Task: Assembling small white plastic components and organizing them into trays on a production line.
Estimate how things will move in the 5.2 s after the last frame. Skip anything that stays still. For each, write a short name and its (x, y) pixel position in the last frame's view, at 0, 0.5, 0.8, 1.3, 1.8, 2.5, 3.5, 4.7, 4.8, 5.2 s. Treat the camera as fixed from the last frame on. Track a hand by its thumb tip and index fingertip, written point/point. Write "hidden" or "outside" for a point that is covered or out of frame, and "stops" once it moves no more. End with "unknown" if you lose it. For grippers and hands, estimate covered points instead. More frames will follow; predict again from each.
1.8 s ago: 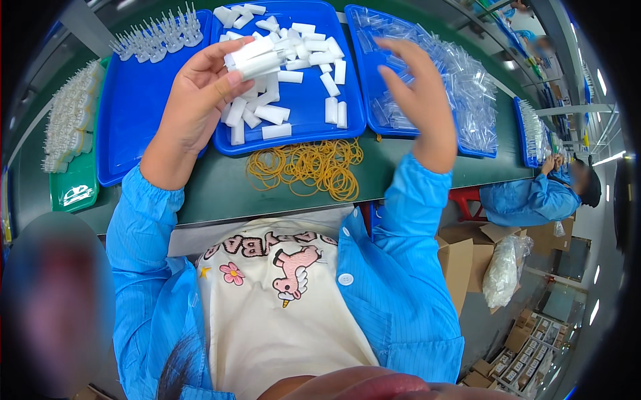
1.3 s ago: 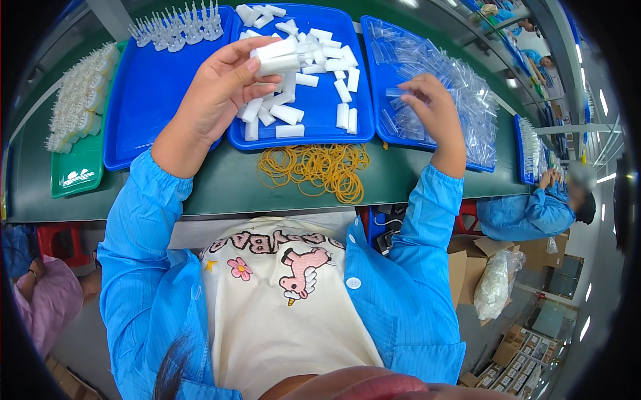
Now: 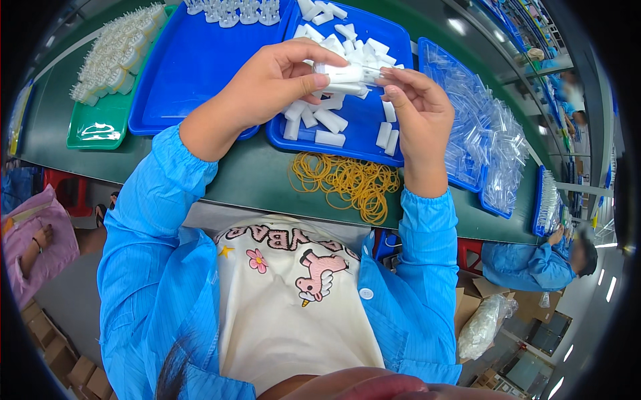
pronged holder filled with white pieces: (343, 79) (341, 76) (338, 82) (343, 83) (341, 97) (343, 96) (342, 91) (343, 77) stops
left hand: (326, 80)/(343, 64) (319, 78)/(340, 62) (322, 85)/(343, 74) (331, 94)/(351, 76) (334, 124)/(347, 85) (336, 126)/(348, 88) (329, 117)/(343, 80) (325, 76)/(338, 57) (325, 80)/(338, 60) (326, 88)/(339, 66)
right hand: (387, 89)/(392, 72) (381, 93)/(390, 78) (380, 96)/(387, 80) (380, 94)/(388, 75) (365, 95)/(388, 72) (361, 100)/(379, 76) (350, 106)/(375, 74) (415, 83)/(413, 66) (410, 86)/(409, 68) (406, 91)/(408, 74)

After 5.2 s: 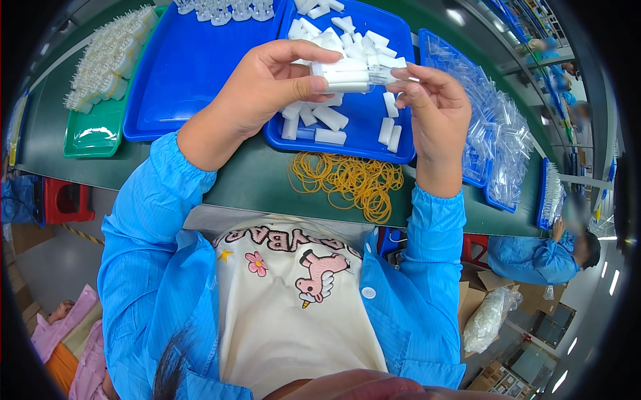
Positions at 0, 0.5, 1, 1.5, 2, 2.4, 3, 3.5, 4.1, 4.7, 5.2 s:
pronged holder filled with white pieces: (343, 76) (340, 79) (341, 84) (341, 87) (343, 85) (348, 83) (348, 94) (329, 49) (334, 59) (341, 74) (344, 81)
clear plastic sleeve: (391, 76) (376, 76) (369, 81) (377, 83) (384, 87) (382, 77) hidden hidden hidden hidden hidden
clear plastic sleeve: hidden hidden hidden hidden hidden hidden hidden (438, 138) (424, 58) (391, 77) (377, 78)
left hand: (325, 85)/(338, 61) (325, 92)/(344, 69) (325, 95)/(347, 75) (327, 100)/(351, 82) (329, 97)/(351, 79) (336, 99)/(355, 75) (337, 116)/(351, 84) (311, 52)/(319, 26) (312, 56)/(330, 40) (322, 78)/(337, 55) (331, 93)/(351, 73)
right hand: (409, 86)/(410, 67) (397, 85)/(400, 68) (393, 89)/(394, 71) (395, 87)/(397, 71) (397, 93)/(399, 75) (388, 86)/(397, 69) (352, 105)/(374, 81) (438, 149)/(435, 128) (438, 73)/(439, 54) (402, 83)/(404, 69) (399, 84)/(404, 72)

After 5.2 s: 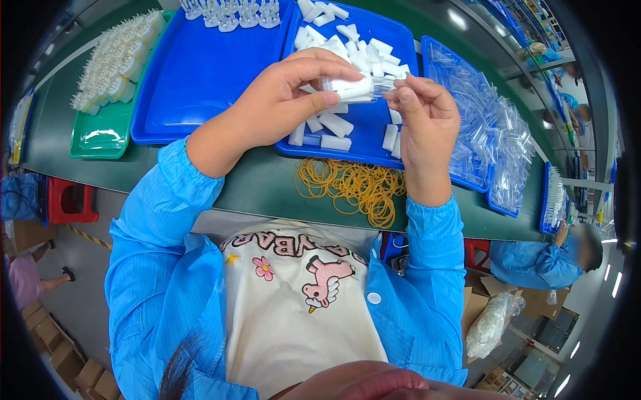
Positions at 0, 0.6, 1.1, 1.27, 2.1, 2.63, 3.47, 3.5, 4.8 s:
pronged holder filled with white pieces: (350, 89) (353, 95) (351, 108) (342, 90) (342, 70) (347, 85) (346, 93) (346, 93) (354, 109)
clear plastic sleeve: hidden hidden hidden hidden (450, 93) (409, 82) (380, 88) (378, 89) hidden
left hand: (337, 100)/(356, 81) (342, 110)/(363, 86) (346, 139)/(358, 100) (331, 118)/(343, 75) (330, 89)/(345, 53) (339, 95)/(358, 67) (331, 104)/(359, 84) (330, 105)/(360, 86) (338, 138)/(359, 96)
right hand: (403, 91)/(408, 80) (387, 93)/(393, 78) (352, 122)/(381, 94) (353, 113)/(377, 70) (444, 108)/(444, 91) (421, 90)/(422, 69) (400, 101)/(410, 80) (399, 100)/(408, 79) (357, 122)/(381, 97)

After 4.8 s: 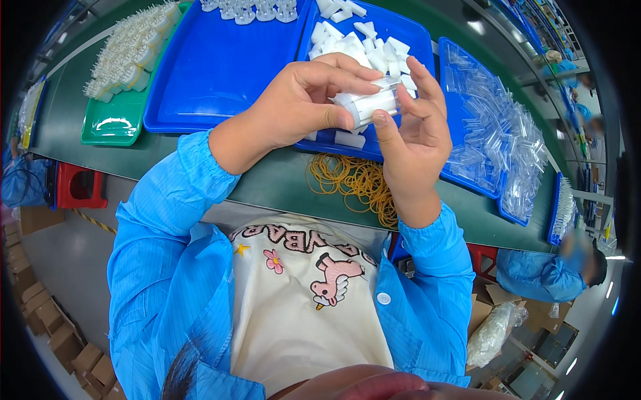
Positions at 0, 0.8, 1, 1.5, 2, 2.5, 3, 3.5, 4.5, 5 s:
pronged holder filled with white pieces: (369, 104) (278, 71) (227, 120) (214, 161) (269, 225) (296, 237) (257, 204) (241, 224) (296, 219) (314, 219)
yellow rubber band: hidden hidden hidden (400, 155) (308, 184) (284, 226) (279, 238) (279, 237) hidden hidden
left hand: (351, 132)/(374, 92) (264, 95)/(272, 31) (223, 139)/(228, 89) (225, 180)/(229, 132) (285, 253)/(299, 208) (293, 265)/(308, 241) (272, 237)/(284, 212) (268, 250)/(262, 207) (297, 221)/(302, 162) (318, 222)/(330, 165)
right hand: (371, 118)/(396, 93) (407, 183)/(411, 159) (387, 189)/(397, 176) (414, 148)/(416, 150) (313, 177)/(313, 175) (304, 233)/(289, 242) (314, 257)/(301, 273) (316, 220)/(310, 216) (278, 230)/(286, 220) (301, 238)/(314, 222)

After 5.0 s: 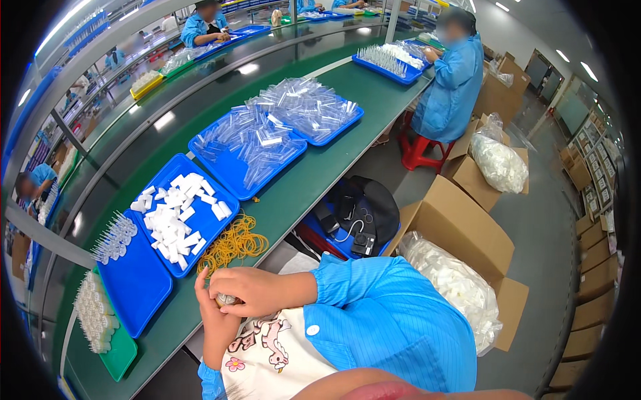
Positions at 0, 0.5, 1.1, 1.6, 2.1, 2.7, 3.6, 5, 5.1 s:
pronged holder filled with white pieces: (226, 298) (214, 294) (129, 346) (114, 362) (106, 353) (101, 352) hidden hidden hidden
left hand: (239, 297)/(205, 269) (225, 299)/(197, 272) (133, 340)/(120, 336) (109, 359)/(98, 355) (107, 348)/(97, 351) (102, 346)/(94, 350) (93, 341)/(82, 341) (96, 288)/(91, 285) (90, 280)/(87, 273)
right hand: (229, 313)/(219, 299) (223, 306)/(204, 292) (234, 215)/(229, 210) (264, 153)/(264, 150) (265, 159)/(264, 156) (262, 164)/(261, 160) (248, 191)/(244, 186) (177, 217)/(173, 214) (171, 203)/(168, 202)

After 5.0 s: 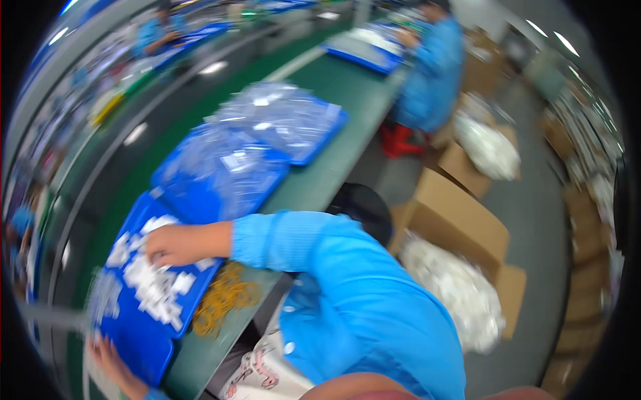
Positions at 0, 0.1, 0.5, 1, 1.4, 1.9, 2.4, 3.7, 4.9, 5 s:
clear pronged holder: hidden hidden (124, 302) (139, 286) (149, 282) (154, 288) (161, 290) (135, 293) (160, 288) (163, 287)
white plastic pieces: hidden (148, 246) (151, 246) (158, 239) (158, 238) (158, 259) (162, 280) (143, 288) (171, 286) (173, 284)
white plastic pieces: hidden hidden hidden hidden hidden hidden hidden (158, 253) (163, 278) (163, 277)
left hand: (97, 341)/(91, 336) (89, 332)/(84, 324) (125, 304)/(114, 289) (146, 293)/(125, 279) (157, 299)/(143, 284) (161, 300)/(145, 284) (169, 297)/(151, 280) (137, 293)/(123, 277) (168, 297)/(152, 279) (173, 297)/(157, 279)
right hand: (160, 268)/(155, 265) (150, 255)/(147, 255) (156, 257)/(151, 247) (165, 239)/(155, 227) (161, 234)/(156, 222) (165, 257)/(155, 247) (165, 270)/(158, 265) (166, 249)/(157, 244) (168, 272)/(161, 265) (169, 273)/(162, 266)

